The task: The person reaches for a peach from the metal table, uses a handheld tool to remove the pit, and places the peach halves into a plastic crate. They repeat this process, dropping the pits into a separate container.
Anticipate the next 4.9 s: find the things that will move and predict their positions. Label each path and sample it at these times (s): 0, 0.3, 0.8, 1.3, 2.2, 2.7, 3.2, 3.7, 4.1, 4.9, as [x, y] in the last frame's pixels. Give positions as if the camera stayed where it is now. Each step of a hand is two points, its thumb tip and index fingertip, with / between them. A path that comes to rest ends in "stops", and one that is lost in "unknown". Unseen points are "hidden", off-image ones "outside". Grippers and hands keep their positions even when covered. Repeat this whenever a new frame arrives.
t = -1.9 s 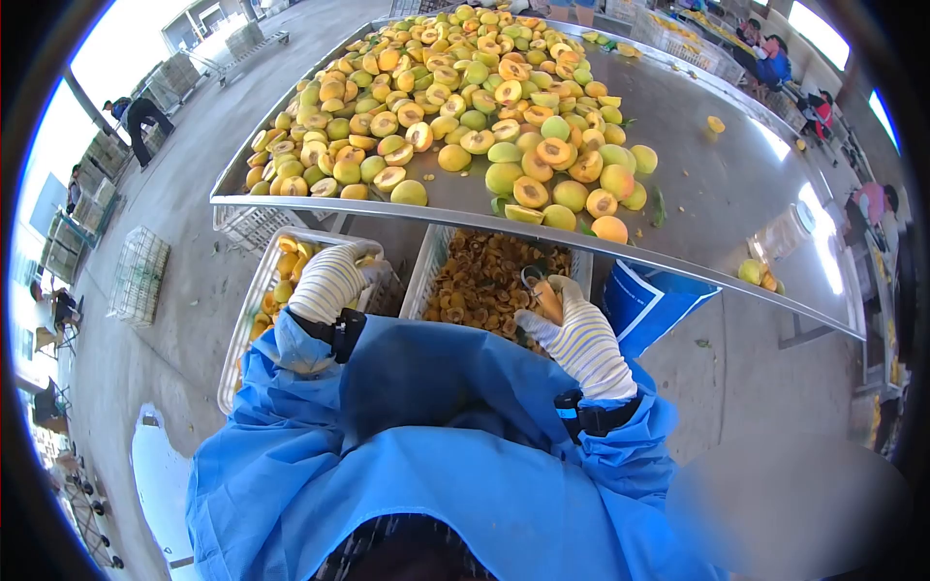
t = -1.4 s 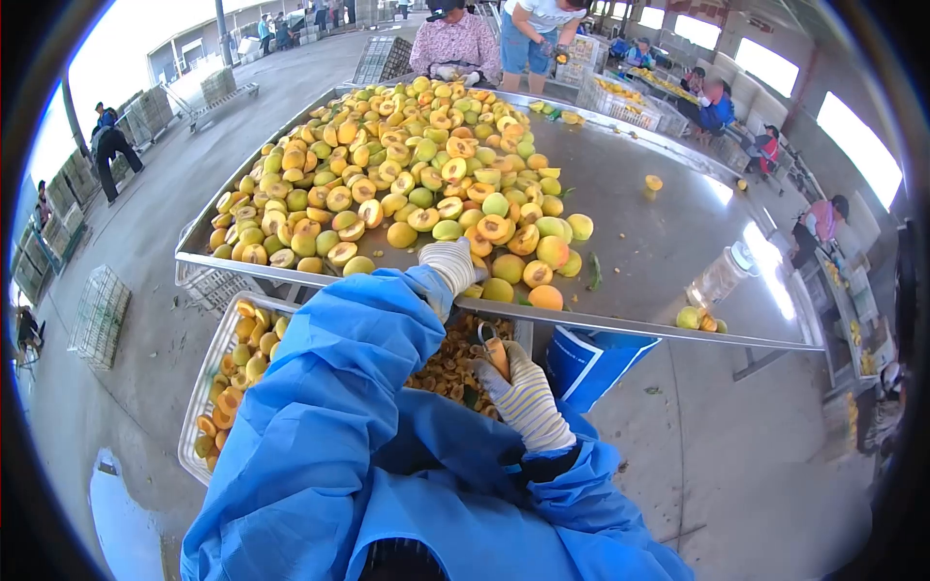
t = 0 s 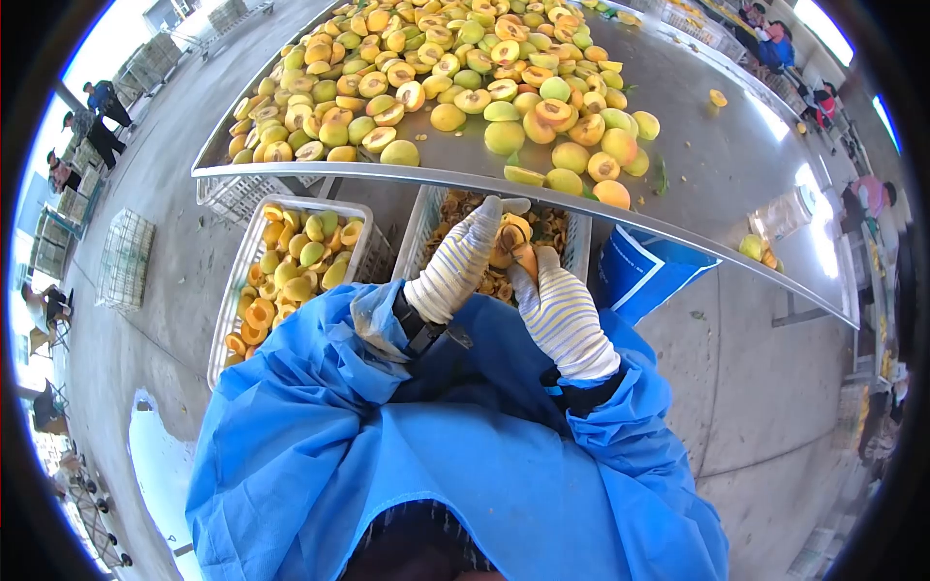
wooden-handled pitting tool: [523, 256] [515, 269] [518, 277] [521, 295] [548, 277] [544, 277] [546, 277] [543, 256] [531, 255] [520, 270]
orange peach half: [509, 237] [510, 249] [505, 260] [521, 258] [325, 218] hidden hidden hidden hidden hidden
orange peach half with dark pit: [552, 112] [552, 112] [552, 112] [552, 112] [552, 112] [563, 115] [550, 105] [503, 218] [517, 231] [521, 242]
left hand: [491, 202]/[526, 211] [497, 204]/[528, 233] [503, 211]/[525, 242] [515, 214]/[532, 240] [336, 226]/[324, 202] [565, 106]/[547, 87] [565, 103]/[554, 91] [496, 196]/[516, 185] [494, 193]/[530, 210] [513, 190]/[539, 226]
right hand: [514, 272]/[532, 266] [505, 288]/[516, 278] [514, 279]/[512, 309] [531, 271]/[512, 315] [541, 293]/[558, 283] [545, 302]/[562, 244] [548, 300]/[560, 274] [534, 274]/[545, 261] [525, 276]/[540, 261] [531, 274]/[513, 308]

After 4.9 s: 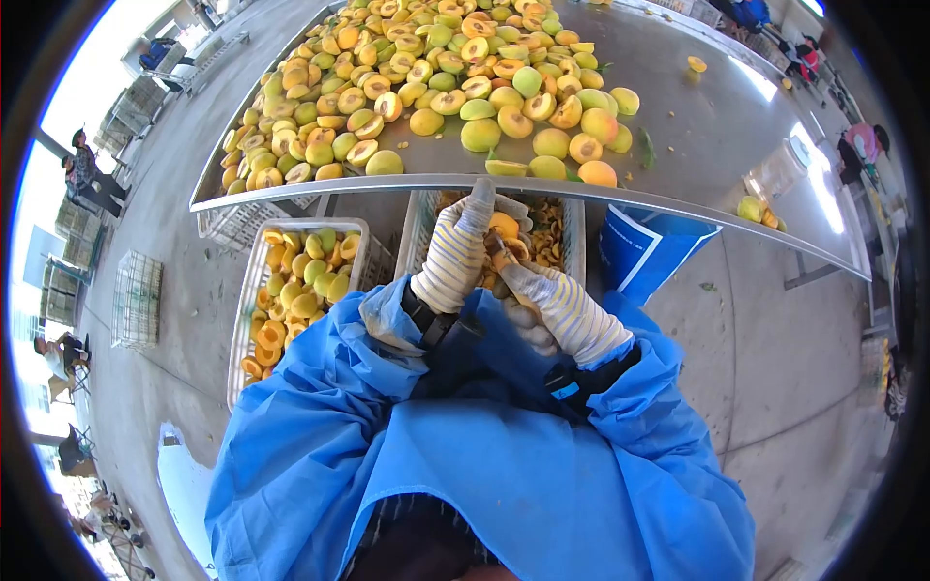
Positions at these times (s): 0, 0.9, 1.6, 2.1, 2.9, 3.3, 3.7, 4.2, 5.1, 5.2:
wooden-handled pitting tool: [503, 260] [528, 251] [522, 250] [520, 241] [508, 256] [498, 259] [496, 263] [497, 271] [492, 256] [493, 256]
large yellow-green peach half with leaf: [384, 164] [384, 164] [424, 184] [466, 206] [479, 237] [485, 234] [486, 235] [486, 251] [484, 231] [486, 230]
left hand: [483, 182]/[518, 215] [300, 233]/[301, 235] [408, 160]/[387, 146] [447, 170]/[482, 177] [448, 181]/[498, 208] [470, 194]/[498, 210] [471, 195]/[495, 211] [499, 210]/[510, 228] [473, 193]/[493, 204] [471, 192]/[493, 203]
right hand: [512, 262]/[501, 298] [522, 268]/[527, 269] [513, 268]/[523, 265] [509, 261]/[522, 257] [497, 279]/[503, 276] [487, 281]/[492, 272] [481, 280]/[486, 279] [482, 279]/[492, 288] [486, 260]/[479, 285] [489, 258]/[479, 286]

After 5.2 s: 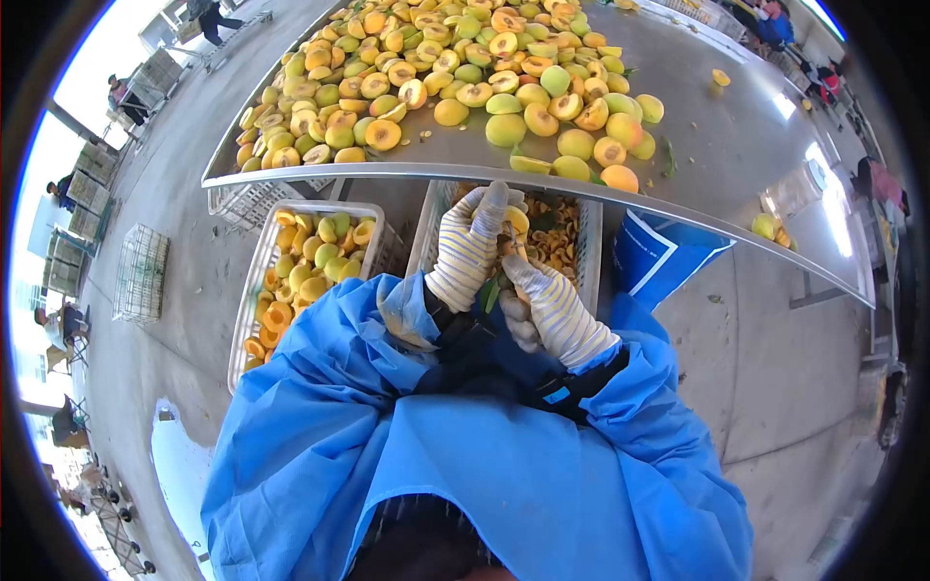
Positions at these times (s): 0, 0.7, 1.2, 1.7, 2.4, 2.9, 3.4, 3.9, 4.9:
left hand: [500, 187]/[519, 199] [513, 199]/[536, 209] [497, 195]/[522, 200] [509, 198]/[520, 206] [516, 204]/[523, 213] [524, 212]/[531, 218] [522, 208]/[532, 223] [506, 188]/[527, 190] [499, 185]/[527, 190]
right hand: [514, 254]/[501, 282] [510, 267]/[513, 266] [523, 251]/[513, 285] [499, 263]/[489, 283] [507, 264]/[498, 299] [503, 270]/[502, 298] [504, 262]/[501, 275] [533, 230]/[520, 276] [519, 237]/[507, 275]

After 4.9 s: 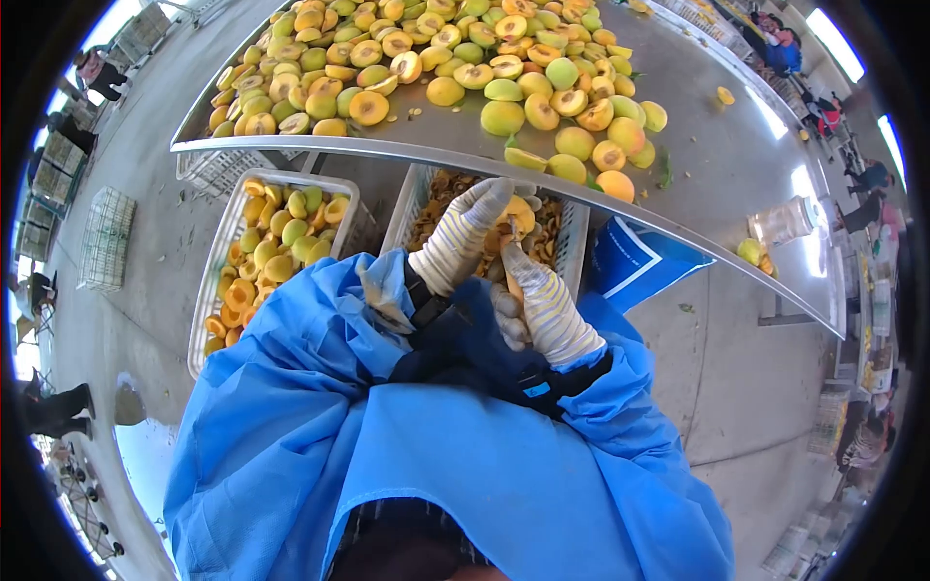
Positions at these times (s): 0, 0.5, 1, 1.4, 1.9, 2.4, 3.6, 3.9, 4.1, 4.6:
wooden-handled pitting tool: [514, 266] [520, 276] [527, 273] [522, 279] [514, 277] [506, 265] [557, 238] [548, 264] [533, 261] [503, 262]
large yellow-green peach half with leaf: [513, 221] [521, 232] [530, 229] [525, 235] [525, 233] [513, 229] [453, 209] [236, 237] [199, 304] [205, 356]
left hand: [500, 184]/[526, 190] [522, 208]/[534, 206] [522, 205]/[545, 203] [522, 217]/[545, 215] [511, 197]/[543, 196] [496, 187]/[532, 185] [460, 211]/[463, 169] [233, 237]/[232, 214] [197, 303]/[194, 288] [259, 392]/[255, 383]
right hand: [515, 243]/[496, 281] [527, 247]/[509, 286] [539, 247]/[517, 283] [535, 255]/[510, 292] [527, 254]/[498, 287] [523, 252]/[493, 286] [549, 245]/[542, 239] [541, 263]/[535, 253] [525, 261]/[523, 251] [493, 263]/[497, 260]

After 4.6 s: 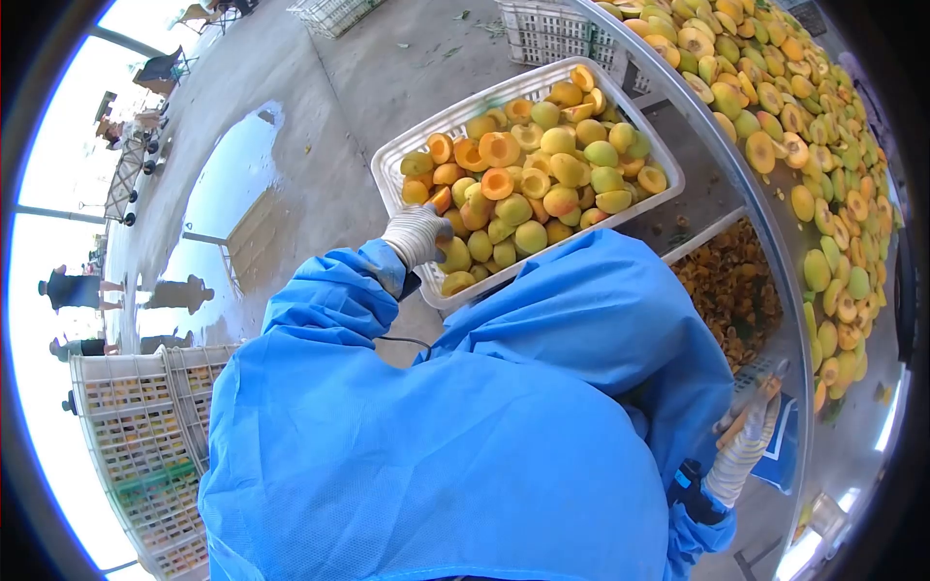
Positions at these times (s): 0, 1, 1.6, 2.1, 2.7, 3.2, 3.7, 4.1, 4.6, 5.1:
wooden-handled pitting tool: [766, 392] [774, 398] [778, 411] [788, 411] [760, 396] [769, 425] [760, 408] [785, 435] [793, 418] [788, 412]
yellow-orange peach half: [760, 153] [760, 153] [772, 167] [803, 355] [784, 387] [793, 387] [773, 376] [792, 352] hidden hidden
left hand: [440, 246]/[442, 234] [475, 241]/[477, 218] [774, 185]/[779, 143] [826, 337]/[824, 332] [827, 359]/[801, 372] [828, 358]/[811, 376] [815, 353]/[797, 361] [828, 321]/[812, 339] [720, 170]/[716, 141] [786, 170]/[792, 143]
right hand: [766, 390]/[759, 382] [767, 404]/[757, 402] [766, 423]/[762, 411] [779, 424]/[775, 405] [751, 403]/[751, 402] [794, 420]/[757, 417] [777, 412]/[736, 412] [804, 436]/[772, 437] [793, 428]/[770, 421] [788, 426]/[766, 419]

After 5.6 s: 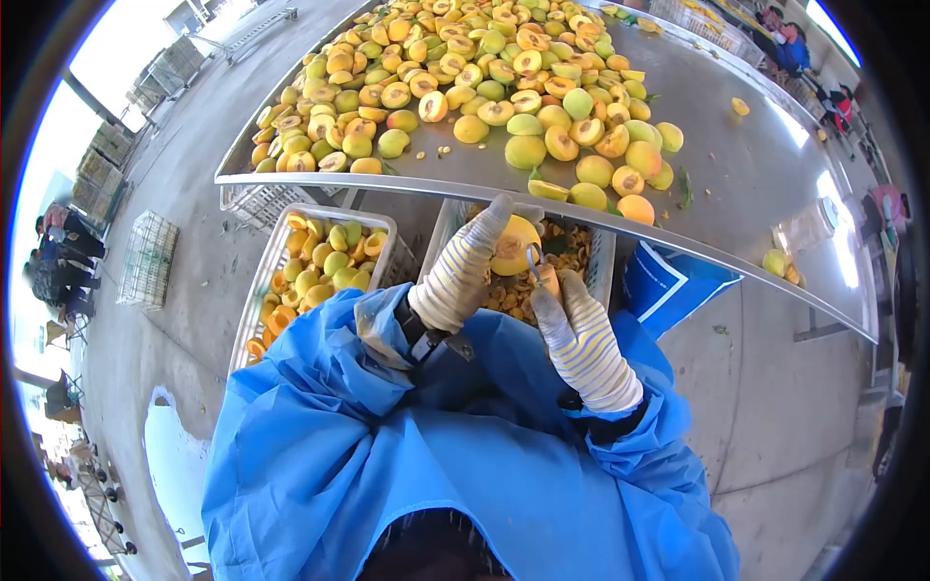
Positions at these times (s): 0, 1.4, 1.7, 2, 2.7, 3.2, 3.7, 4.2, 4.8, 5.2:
wooden-handled pitting tool: [543, 276] [530, 303] [559, 284] [549, 260] [570, 281] [550, 278] [541, 264] [537, 285] [537, 286] [527, 286]
yellow peach half: [511, 244] [523, 265] [510, 253] [530, 254] hidden hidden hidden hidden hidden hidden
green-skinned peach half: [394, 142] [394, 142] [394, 142] [394, 142] [394, 142] [400, 138] [497, 229] [516, 263] [518, 264] [520, 256]
left hand: [500, 202]/[533, 213] [499, 208]/[540, 239] [468, 197]/[528, 221] [509, 222]/[550, 234] [361, 247]/[356, 232] [407, 153]/[399, 131] [482, 190]/[519, 202] [512, 223]/[543, 236] [504, 212]/[537, 228] [500, 215]/[527, 223]
right hand: [535, 299]/[545, 296] [551, 285]/[525, 325] [574, 268]/[544, 294] [519, 280]/[530, 265] [547, 299]/[570, 273] [536, 299]/[552, 274] [531, 289]/[542, 276] [523, 309]/[534, 292] [531, 305]/[548, 283] [516, 304]/[511, 306]

